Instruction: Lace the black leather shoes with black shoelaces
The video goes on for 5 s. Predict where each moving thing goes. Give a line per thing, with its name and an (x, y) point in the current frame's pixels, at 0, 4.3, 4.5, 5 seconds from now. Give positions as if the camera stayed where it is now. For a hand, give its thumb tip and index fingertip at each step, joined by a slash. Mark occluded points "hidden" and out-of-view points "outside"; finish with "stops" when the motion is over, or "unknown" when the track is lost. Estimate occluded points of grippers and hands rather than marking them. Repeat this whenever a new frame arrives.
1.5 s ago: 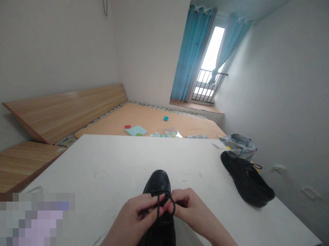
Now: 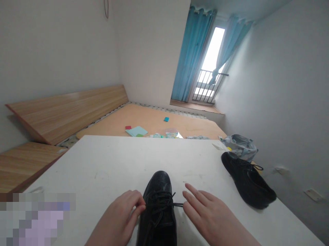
black leather shoe: (158, 208) (156, 193) (155, 194) (153, 191)
black shoelace: (162, 203) (162, 192) (161, 191) (165, 196)
left hand: (143, 205)/(143, 214) (154, 205)/(161, 202) (153, 201)/(160, 206) (144, 183)/(153, 190)
right hand: (187, 205)/(184, 207) (179, 195)/(167, 187) (166, 188)/(159, 191) (209, 194)/(202, 203)

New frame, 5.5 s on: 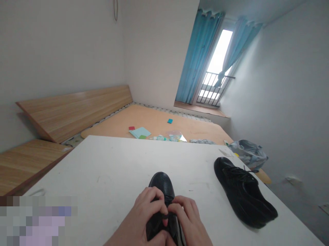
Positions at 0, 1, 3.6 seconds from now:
black shoelace: (167, 216) (159, 213) hidden
left hand: (155, 233)/(161, 224) (156, 204)/(156, 211) (159, 198)/(159, 213)
right hand: (168, 232)/(164, 215) (180, 213)/(175, 210) unknown

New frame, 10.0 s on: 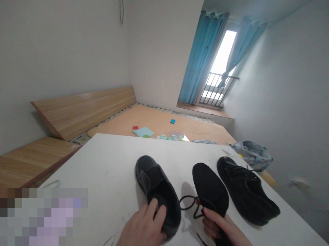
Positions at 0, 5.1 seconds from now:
black leather shoe: (158, 193) (118, 142)
black leather shoe: (247, 191) (170, 200)
black shoelace: (192, 206) (96, 174)
black insole: (211, 197) (111, 159)
left hand: (152, 227)/(164, 210) (172, 210)/(176, 208)

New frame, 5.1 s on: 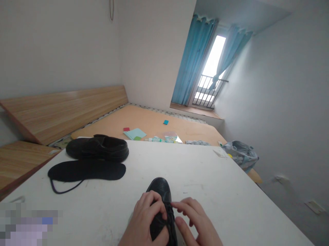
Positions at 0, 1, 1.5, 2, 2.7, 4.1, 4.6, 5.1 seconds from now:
black leather shoe: (160, 210) (160, 214) (162, 213) (163, 213) (163, 213) (162, 220) stops
black shoelace: (168, 208) (162, 217) (165, 215) (169, 213) (169, 213) (166, 228) (166, 227) (162, 220)
left hand: (160, 226)/(164, 224) (151, 215)/(148, 224) (156, 210)/(156, 214) (166, 222)/(155, 239) (157, 207)/(159, 211) (161, 205)/(160, 213) (163, 206)/(160, 214) (153, 208)/(163, 202)

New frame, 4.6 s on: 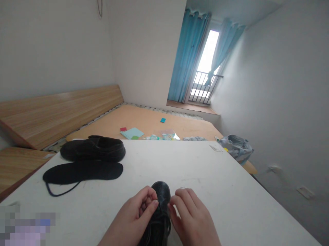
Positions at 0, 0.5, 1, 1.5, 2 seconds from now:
black shoelace: (162, 219) (157, 214) (166, 209) (167, 220) (152, 212)
left hand: (158, 200)/(156, 208) (148, 202)/(159, 197) (155, 204)/(146, 215) (156, 199)/(149, 212) (139, 195)/(138, 200)
right hand: (173, 207)/(168, 208) (171, 227)/(173, 231) (176, 203)/(174, 207) (178, 222)/(180, 231) (177, 216)/(172, 218)

